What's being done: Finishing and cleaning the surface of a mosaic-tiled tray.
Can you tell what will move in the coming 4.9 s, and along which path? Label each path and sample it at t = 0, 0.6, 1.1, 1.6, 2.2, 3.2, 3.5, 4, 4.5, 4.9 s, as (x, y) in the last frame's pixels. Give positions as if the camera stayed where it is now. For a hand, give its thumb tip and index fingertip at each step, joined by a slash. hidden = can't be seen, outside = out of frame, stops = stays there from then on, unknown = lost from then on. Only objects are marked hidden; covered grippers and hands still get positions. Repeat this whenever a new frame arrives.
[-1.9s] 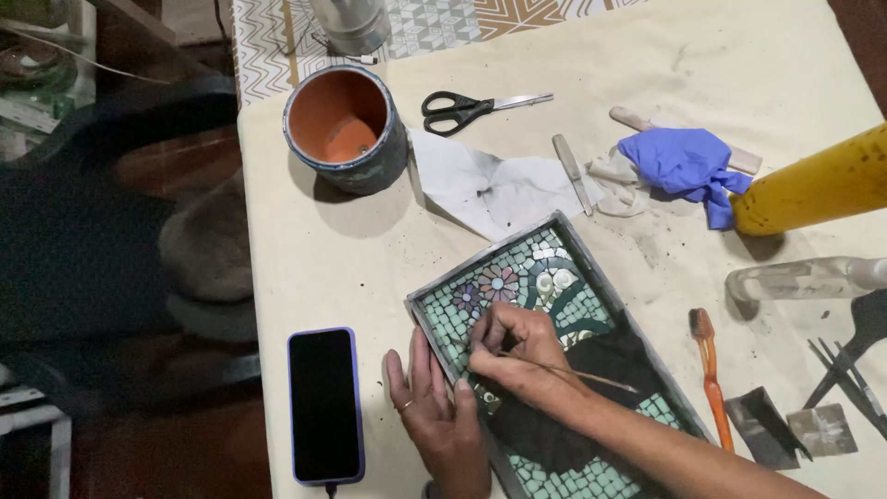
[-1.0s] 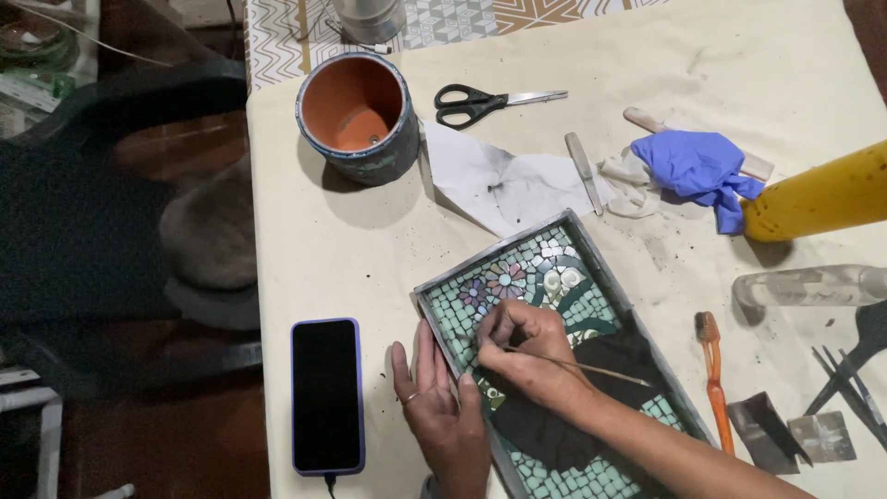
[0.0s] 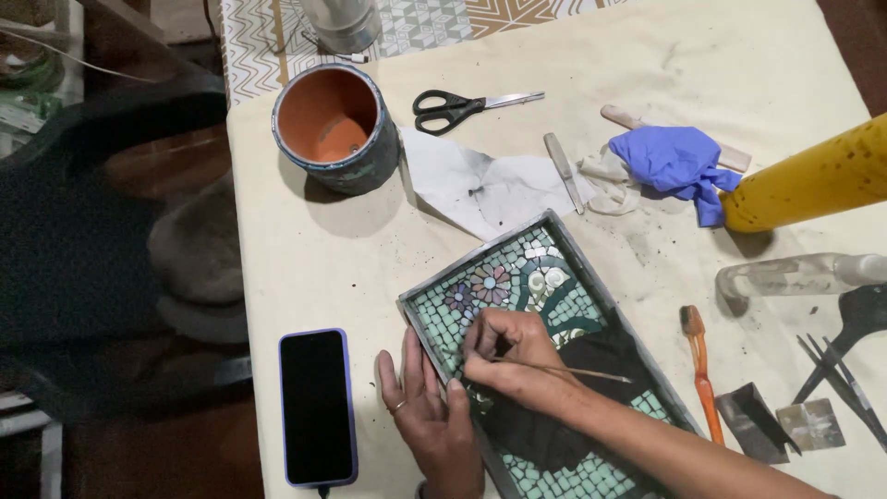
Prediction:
thin wooden stick: (549, 367) (554, 370) (563, 368) (614, 451) (522, 392) (512, 385) outside (538, 422) (505, 390) (583, 469)
black cloth: (554, 420) (554, 420) (554, 420) (552, 427) (573, 348) (558, 346) (616, 419) (571, 366) (576, 378) (572, 405)
left hand: (462, 399)/(384, 355) (444, 396)/(378, 351) (444, 393)/(378, 352) (437, 394)/(386, 353) (442, 393)/(384, 353) (442, 384)/(382, 350) stops
right hand: (469, 364)/(490, 366) (476, 374)/(505, 369) (487, 389)/(511, 378) (537, 423)/(513, 400) (466, 336)/(459, 339) (454, 352)/(465, 344) (530, 470)/(532, 463) (482, 381)/(491, 386) (463, 361)/(455, 349) (519, 439)/(544, 447)

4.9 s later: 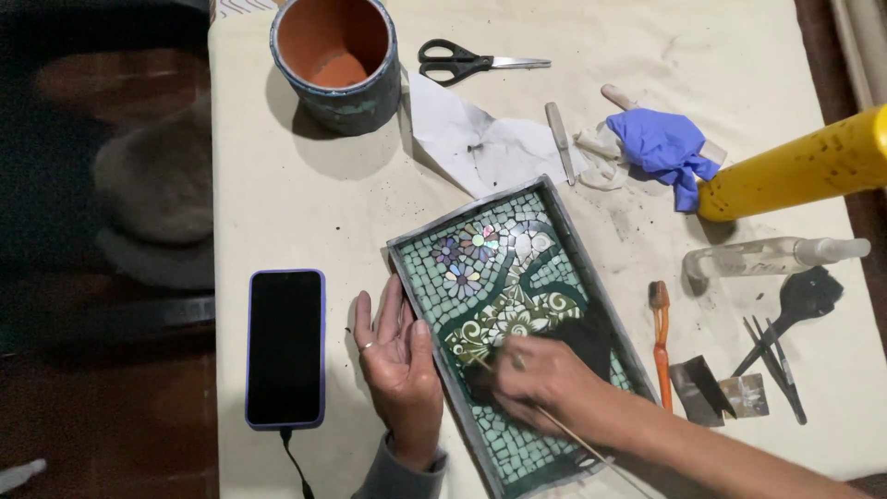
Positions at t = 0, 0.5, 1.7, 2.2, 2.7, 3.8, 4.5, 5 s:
thin wooden stick: (552, 419) (653, 417) (575, 399) (571, 396) (573, 395) (571, 393) (588, 395) (592, 394)
black cloth: (571, 349) (544, 352) stops
right hand: (493, 391)/(518, 398) (558, 403)/(558, 398) (489, 374)/(511, 386) (489, 375)/(511, 386) (490, 373)/(510, 385) (488, 370)/(506, 383) (498, 378)/(518, 383) (501, 378)/(526, 385)

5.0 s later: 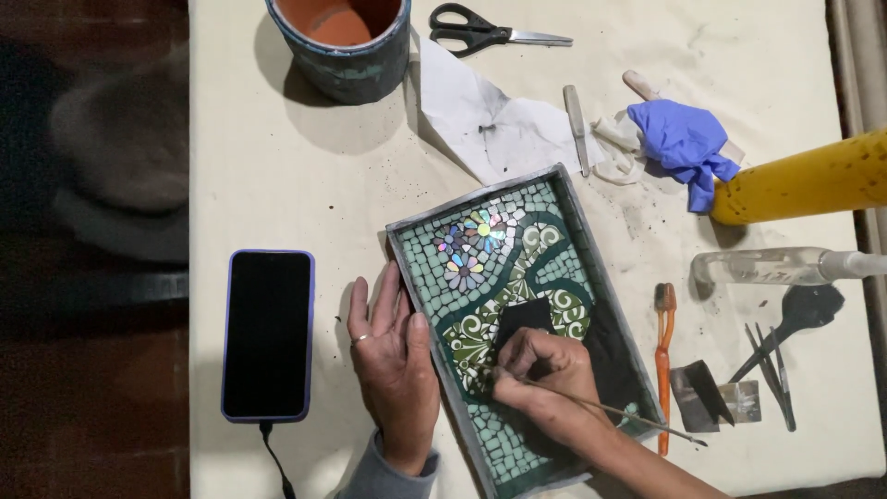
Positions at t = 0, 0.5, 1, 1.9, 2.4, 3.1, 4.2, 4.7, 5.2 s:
thin wooden stick: (593, 403) (592, 402) (581, 399) (593, 396) (593, 397) (588, 395) (582, 432) (557, 450) (668, 471)
black cloth: (600, 366) (600, 366) (600, 366) (600, 366) (600, 366) (600, 366) (563, 372) (582, 371) (564, 317)
right hand: (498, 382)/(525, 390) (498, 379)/(520, 386) (491, 371)/(516, 384) (505, 359)/(527, 372) (504, 361)/(525, 372) (502, 361)/(522, 374) (494, 408)/(499, 403) (500, 451)/(509, 448) (629, 378)/(606, 326)

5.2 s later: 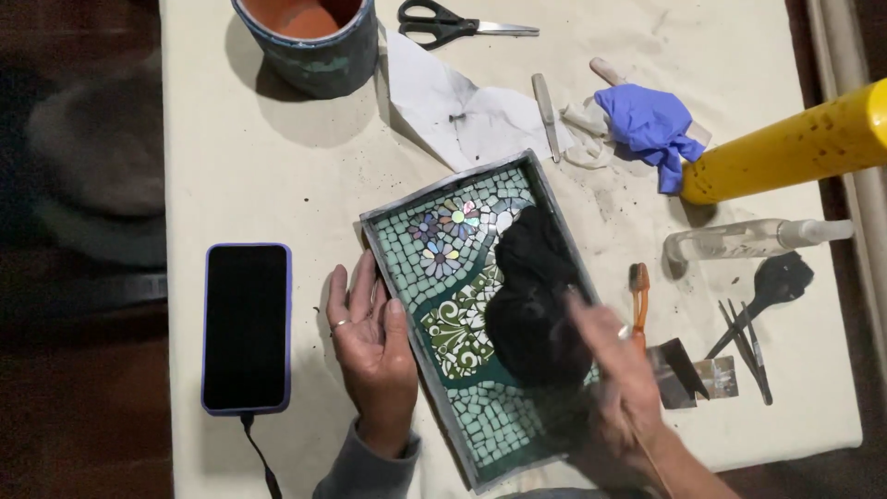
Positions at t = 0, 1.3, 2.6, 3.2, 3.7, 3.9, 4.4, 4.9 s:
thin wooden stick: (638, 441) (546, 461) (540, 450) (538, 451) (541, 450) stops
left hand: (395, 313)/(340, 269) (412, 300)/(384, 254) (409, 309)/(400, 267) stops
right hand: (600, 355)/(575, 306) (498, 422)/(513, 418) (495, 403)/(514, 412) (501, 410)/(517, 419) (497, 406)/(512, 410) (498, 411)/(516, 417) (498, 408)/(519, 417) (497, 403)/(515, 410)

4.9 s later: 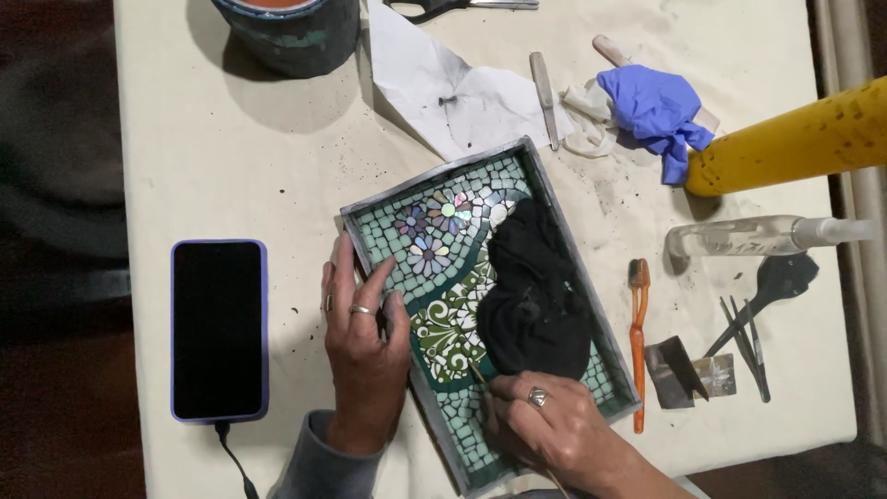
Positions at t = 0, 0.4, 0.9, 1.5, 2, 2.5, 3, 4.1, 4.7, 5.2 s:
thin wooden stick: (538, 456) (536, 457) (538, 455) (538, 457) (545, 456) (547, 455) (610, 421) (573, 386) (579, 382) (581, 378)
right hand: (488, 407)/(506, 414) (489, 410)/(510, 417) (488, 409)/(504, 410) (485, 408)/(504, 416) (490, 392)/(504, 399) (490, 401)/(508, 405) (506, 410)/(530, 419) (488, 386)/(507, 392) (484, 382)/(501, 389) (493, 387)/(510, 388)

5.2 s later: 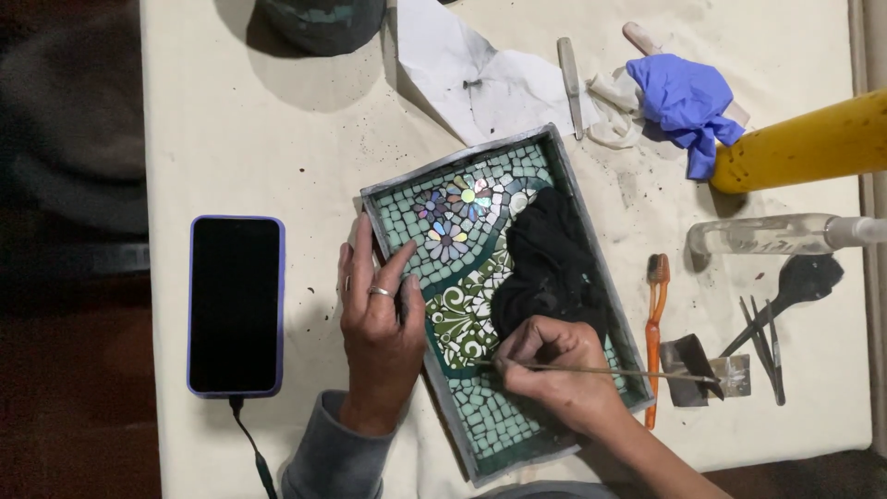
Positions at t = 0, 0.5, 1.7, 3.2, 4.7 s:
thin wooden stick: (596, 370) (595, 372) (580, 400) (522, 479) (521, 481)
right hand: (506, 376)/(524, 377) (507, 377)/(525, 379) (488, 401)/(511, 400) (471, 463)/(472, 422) (476, 459)/(470, 419)

